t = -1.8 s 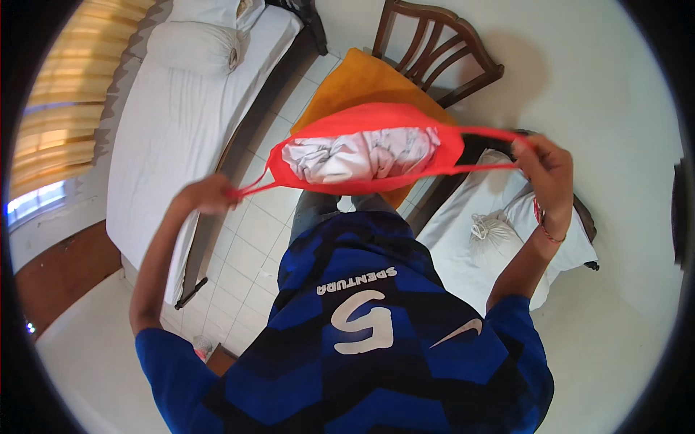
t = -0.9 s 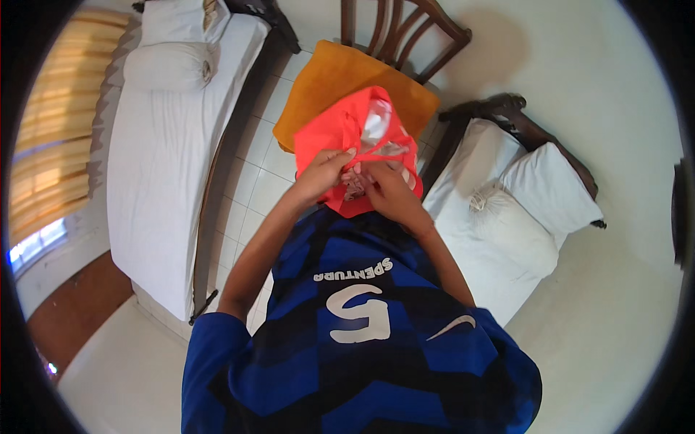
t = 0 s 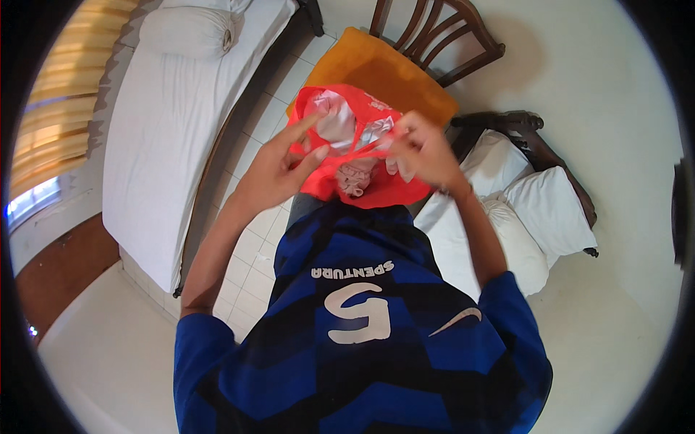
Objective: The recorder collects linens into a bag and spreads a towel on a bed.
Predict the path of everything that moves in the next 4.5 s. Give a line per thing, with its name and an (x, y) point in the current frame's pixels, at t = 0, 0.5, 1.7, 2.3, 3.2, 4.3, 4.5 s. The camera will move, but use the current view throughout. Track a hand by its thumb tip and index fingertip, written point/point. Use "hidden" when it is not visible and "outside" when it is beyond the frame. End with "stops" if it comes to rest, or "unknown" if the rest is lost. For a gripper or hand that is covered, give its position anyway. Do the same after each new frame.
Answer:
red bag of white linens: (354, 143) (333, 156) (359, 137) (357, 132) (365, 135) (280, 247) (254, 282)
left hand: (320, 157)/(322, 137) (319, 162)/(322, 176) (359, 137)/(363, 143) (364, 141)/(360, 134) (351, 142)/(346, 137) (304, 263)/(304, 265) (275, 298)/(277, 298)
right hand: (393, 136)/(409, 141) (366, 184)/(370, 172) (364, 140)/(356, 126) (373, 133)/(365, 130) (383, 140)/(384, 136) (308, 248)/(294, 244) (280, 278)/(272, 275)

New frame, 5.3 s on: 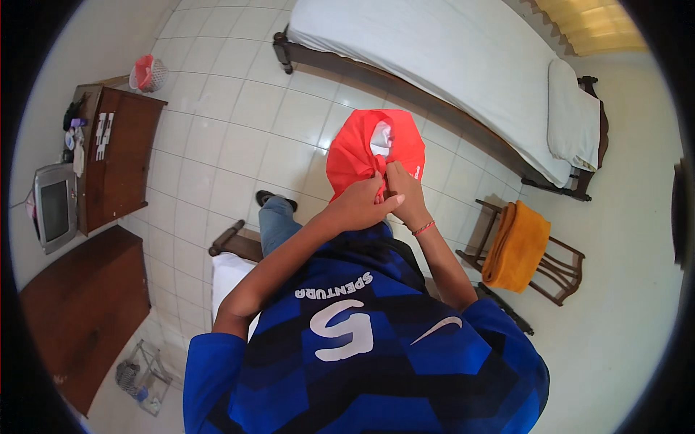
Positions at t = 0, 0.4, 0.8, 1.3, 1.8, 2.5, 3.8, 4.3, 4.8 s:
red bag of white linens: (375, 155) (247, 147) (173, 153) (143, 180) (135, 232) (126, 248) (123, 224) stops
left hand: (399, 200)/(374, 201) (245, 197)/(239, 196) (148, 177)/(156, 183) (108, 208)/(114, 200) (109, 243)/(121, 237) (113, 268)/(121, 260) (121, 252)/(126, 251) (122, 251)/(128, 250) (125, 198)/(132, 190)
right hand: (380, 183)/(387, 176) (245, 187)/(253, 176) (159, 182)/(160, 171) (116, 207)/(119, 203) (101, 251)/(101, 247) (99, 262)/(101, 257) (123, 249)/(124, 247) (162, 262)/(169, 260) (173, 228)/(193, 222)

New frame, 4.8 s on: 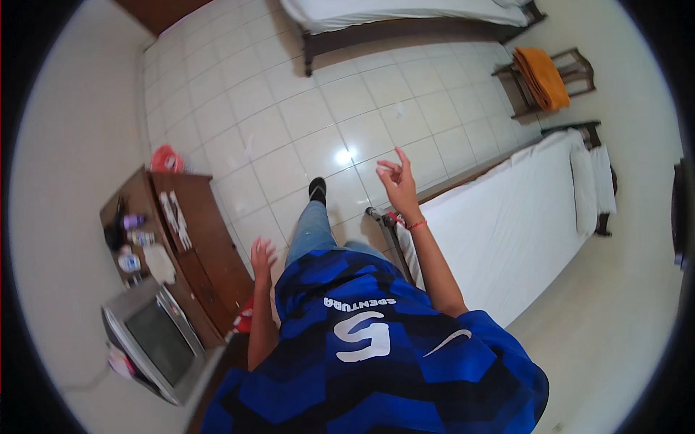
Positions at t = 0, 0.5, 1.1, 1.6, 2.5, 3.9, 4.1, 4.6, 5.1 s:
orange towel: (541, 78) (541, 78) (541, 78) (541, 78) (544, 81) (565, 67) stops
left hand: (263, 243)/(261, 237) (464, 6)/outside (508, 22)/(500, 22) (546, 46)/(543, 50) (523, 68)/(513, 74) (563, 71)/(559, 68) (567, 71)/(562, 66) (572, 73)/(569, 73) (576, 70)/(576, 69)
right hand: (382, 172)/(397, 152) (454, 132)/(471, 128) (544, 62)/(557, 65) (560, 89)/(564, 96) (549, 100)/(544, 107) (565, 83)/(570, 91) (565, 69)/(571, 87) (563, 77)/(570, 88) (574, 86)/(578, 91)

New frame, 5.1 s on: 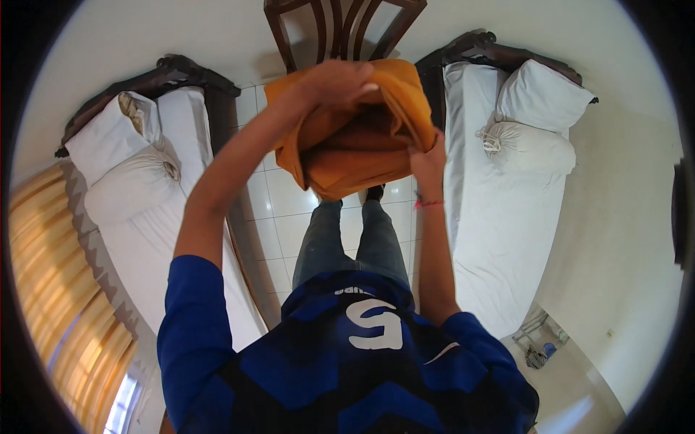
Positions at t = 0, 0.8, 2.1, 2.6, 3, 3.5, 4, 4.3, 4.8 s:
orange towel: (350, 130) (409, 185) (351, 347) (417, 349) (443, 378) (503, 316) (503, 281) (469, 251) (479, 265)
left hand: (372, 88)/(363, 74) (309, 191)/(300, 178) (276, 421)/(267, 428) (323, 387)/(321, 385) (366, 411)/(366, 409) (430, 388)/(444, 389) (443, 332)/(447, 332) (415, 309)/(399, 306) (419, 296)/(416, 292)
right hand: (414, 144)/(430, 128) (507, 245)/(517, 216) (458, 338)/(447, 337) (484, 374)/(478, 373) (512, 382)/(511, 377) (562, 347)/(566, 342) (544, 313)/(548, 311) (494, 304)/(494, 300) (498, 291)/(496, 288)

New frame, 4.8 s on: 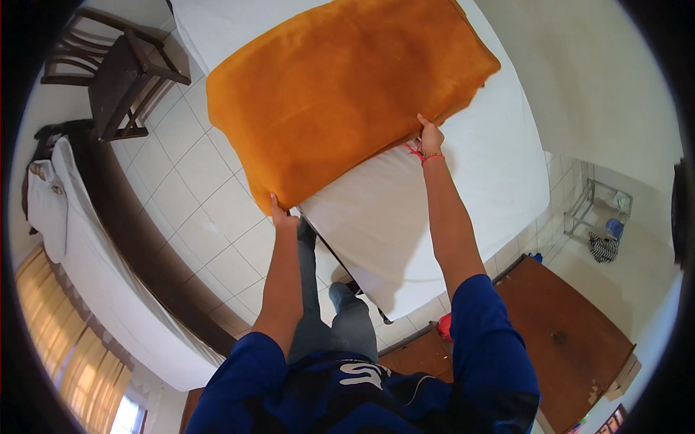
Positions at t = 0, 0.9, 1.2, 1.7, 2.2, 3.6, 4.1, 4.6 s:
orange towel: (347, 95) (344, 117) (352, 118) (432, 326) (429, 281) (425, 183) (429, 191) (429, 191)
left hand: (256, 192)/(269, 192) (247, 234)/(252, 219) (232, 246)/(234, 231) (280, 422)/(273, 409) (325, 412)/(313, 401) (366, 308)/(361, 298) (372, 260)/(343, 264) (391, 220)/(371, 207)
right hand: (409, 108)/(409, 110) (463, 98)/(451, 97) (484, 97)/(485, 96) (595, 214)/(603, 198) (611, 187)/(616, 174) (535, 176)/(539, 175) (476, 169)/(481, 147) (428, 197)/(424, 179)

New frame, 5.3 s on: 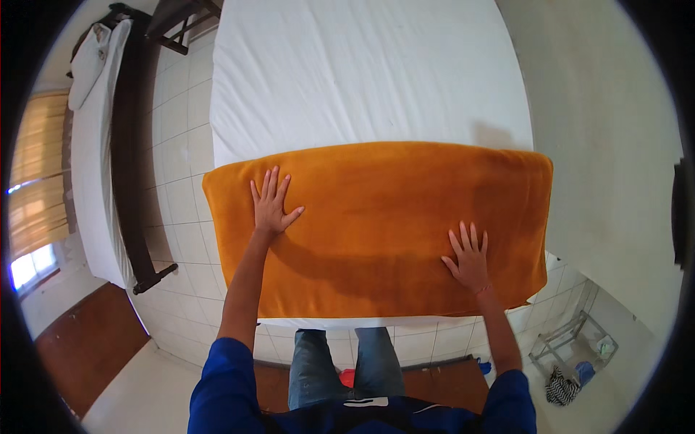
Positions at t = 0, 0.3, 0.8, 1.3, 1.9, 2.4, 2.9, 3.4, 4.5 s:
orange towel: (378, 230) (378, 230) (374, 224) (378, 209) (373, 211) (366, 224) (361, 229) stops
left hand: (298, 208)/(280, 179) (243, 255)/(221, 248) (248, 267)/(240, 271) (259, 293)/(254, 295) (258, 294)/(256, 291) (256, 300)/(246, 304) (292, 269)/(250, 260) (296, 293)/(262, 278) (268, 401)/(274, 394)
right hand: (455, 249)/(466, 225) (511, 256)/(532, 248) (434, 288)/(453, 267) (450, 282)/(439, 277) (448, 277)/(442, 275) (443, 293)/(458, 292) (424, 279)/(437, 259) (353, 298)/(374, 270) (264, 316)/(270, 308)

